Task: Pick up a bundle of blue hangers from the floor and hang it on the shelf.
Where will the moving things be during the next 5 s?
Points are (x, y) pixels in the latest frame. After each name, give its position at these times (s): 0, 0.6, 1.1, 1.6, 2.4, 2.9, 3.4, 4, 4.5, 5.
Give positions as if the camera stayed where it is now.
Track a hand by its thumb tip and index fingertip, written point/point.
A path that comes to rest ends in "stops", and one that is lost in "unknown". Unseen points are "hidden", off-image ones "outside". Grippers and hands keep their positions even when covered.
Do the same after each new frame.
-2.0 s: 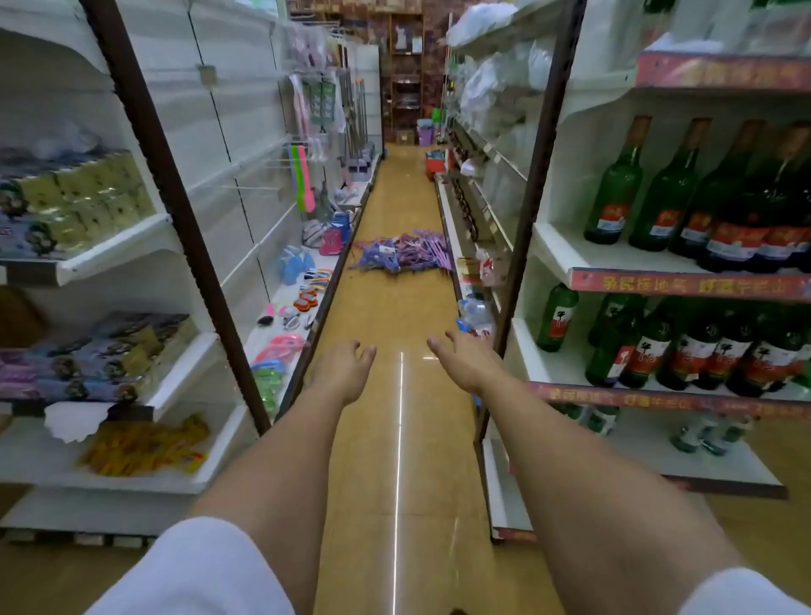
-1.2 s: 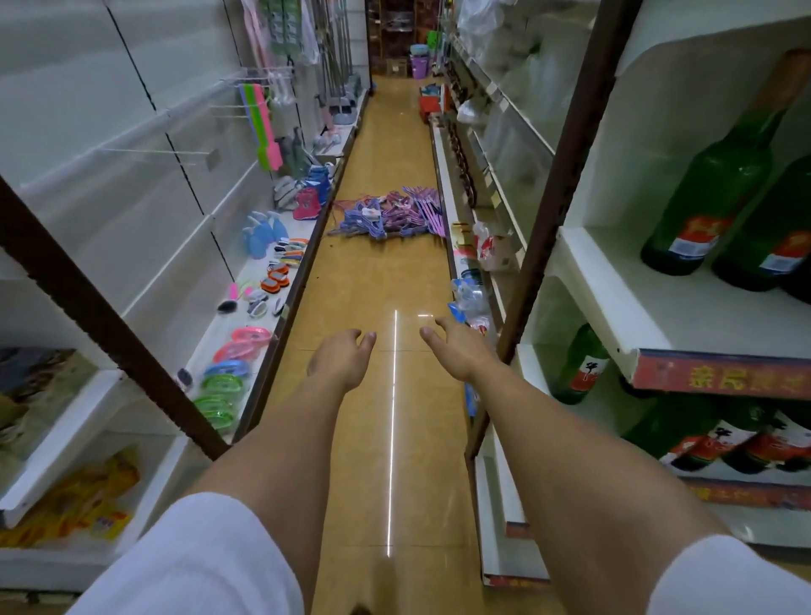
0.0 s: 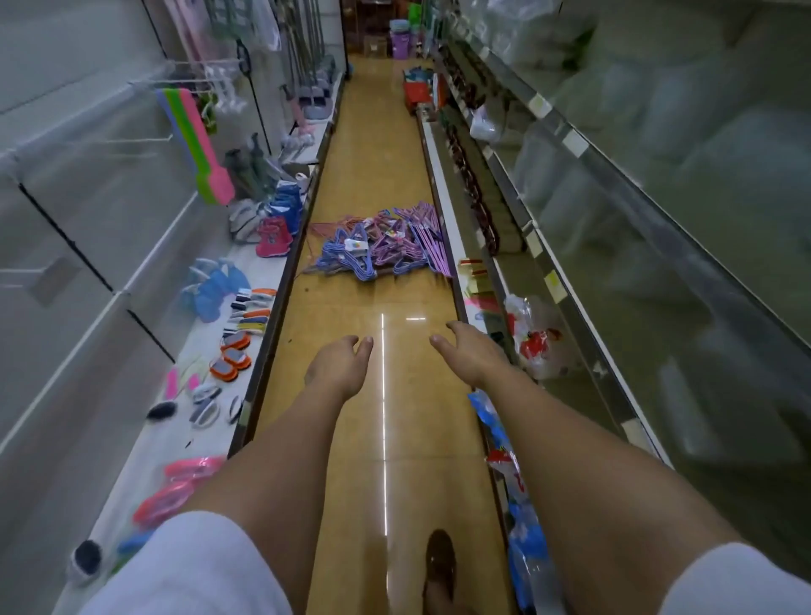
blue hanger bundle with white label: (355, 246) (355, 246) (355, 246) (355, 246) (355, 246) (355, 246) (355, 246) (355, 249) (351, 243) (347, 201)
left hand: (367, 334)/(354, 334) (389, 226)/(377, 232) (356, 167)/(352, 179) (355, 147)/(349, 157) (368, 165)/(362, 174) (364, 228)/(364, 236) (353, 254)/(346, 253) (352, 261)/(346, 263) (343, 251)/(340, 254) (328, 201)/(326, 199)
right hand: (431, 333)/(447, 317) (431, 222)/(444, 217) (389, 161)/(403, 160) (384, 140)/(395, 142) (388, 155)/(396, 158) (376, 217)/(381, 220) (365, 244)/(366, 242) (359, 251)/(364, 247) (360, 245)/(361, 243) (355, 187)/(352, 174)

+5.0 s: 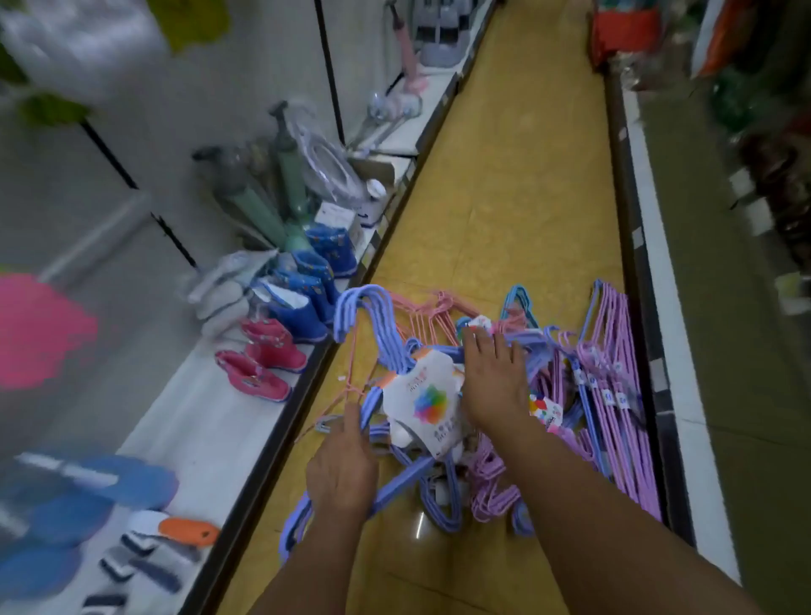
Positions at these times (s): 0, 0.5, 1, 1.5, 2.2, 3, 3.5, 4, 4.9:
blue hanger bundle with white label: (431, 404) (277, 286) hidden hidden hidden hidden hidden hidden hidden
left hand: (360, 424)/(359, 405) (25, 281)/(46, 247) unknown
right hand: (469, 371)/(470, 318) (368, 165)/(342, 153) unknown

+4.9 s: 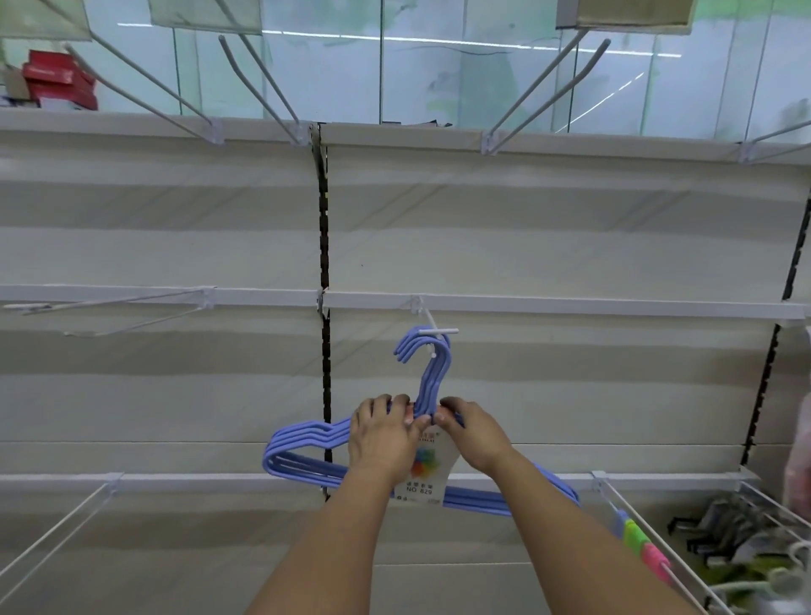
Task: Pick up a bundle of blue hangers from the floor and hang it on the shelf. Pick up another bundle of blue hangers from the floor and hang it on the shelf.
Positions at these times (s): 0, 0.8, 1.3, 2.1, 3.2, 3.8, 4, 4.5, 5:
blue hanger bundle with white label: (424, 460) (434, 440) (435, 451) (422, 445) stops
left hand: (423, 410)/(406, 397) (426, 397)/(412, 387) (416, 432)/(403, 390) outside outside outside outside outside outside
right hand: (435, 410)/(438, 401) (442, 396)/(451, 384) (466, 425)/(485, 404) outside unknown

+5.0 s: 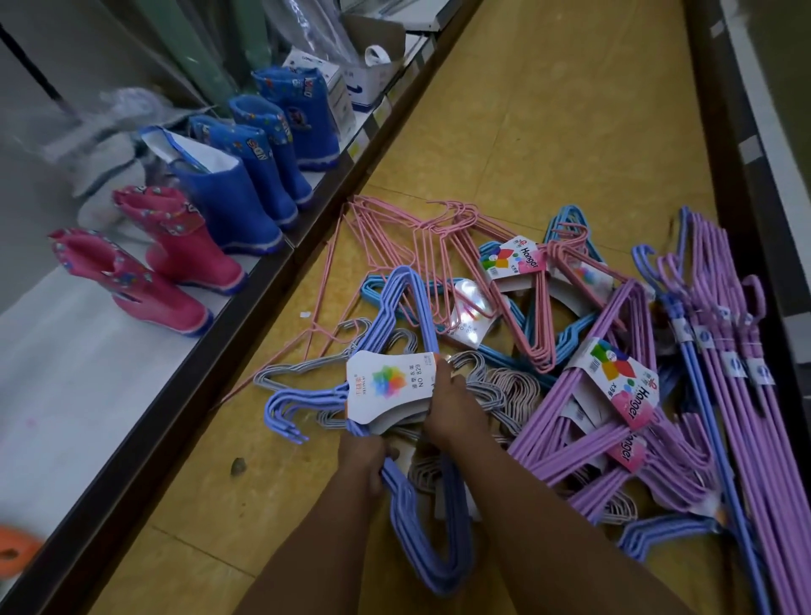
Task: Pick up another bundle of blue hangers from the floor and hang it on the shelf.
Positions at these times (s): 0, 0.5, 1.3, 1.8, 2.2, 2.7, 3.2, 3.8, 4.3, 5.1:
blue hanger bundle with white label: (389, 382) (392, 373) (404, 111) hidden hidden hidden hidden hidden hidden hidden
left hand: (392, 459)/(380, 438) (361, 431)/(338, 410) unknown

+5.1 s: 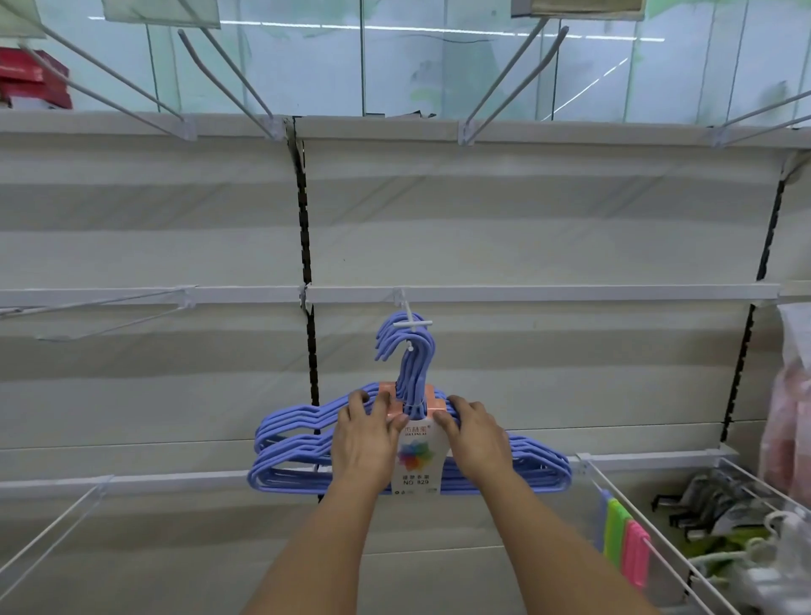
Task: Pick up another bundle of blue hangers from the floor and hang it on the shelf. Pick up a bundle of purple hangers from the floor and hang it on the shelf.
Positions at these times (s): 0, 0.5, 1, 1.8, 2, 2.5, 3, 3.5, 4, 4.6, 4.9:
blue hanger bundle with white label: (416, 455) (422, 443) (416, 453) (421, 404) stops
left hand: (401, 407)/(383, 384) (405, 400)/(388, 376) (394, 412)/(363, 387) outside/(464, 587) outside outside unknown
right hand: (439, 406)/(449, 395) (441, 395)/(451, 382) (445, 418)/(463, 398) outside outside unknown

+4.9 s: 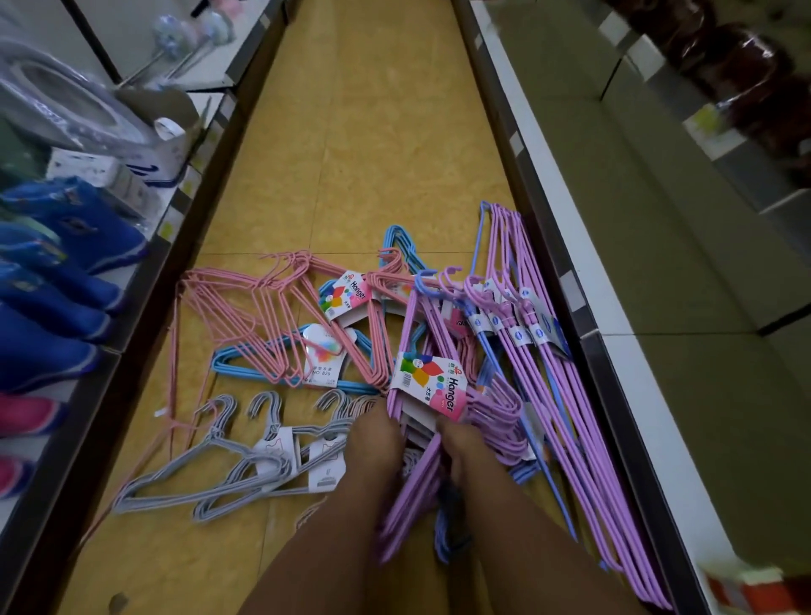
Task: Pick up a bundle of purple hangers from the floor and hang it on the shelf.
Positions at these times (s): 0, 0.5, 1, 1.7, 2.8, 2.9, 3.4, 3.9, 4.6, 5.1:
left hand: (390, 410)/(393, 415) (348, 417)/(346, 413) unknown
right hand: (429, 419)/(446, 427) (408, 404)/(429, 389) unknown

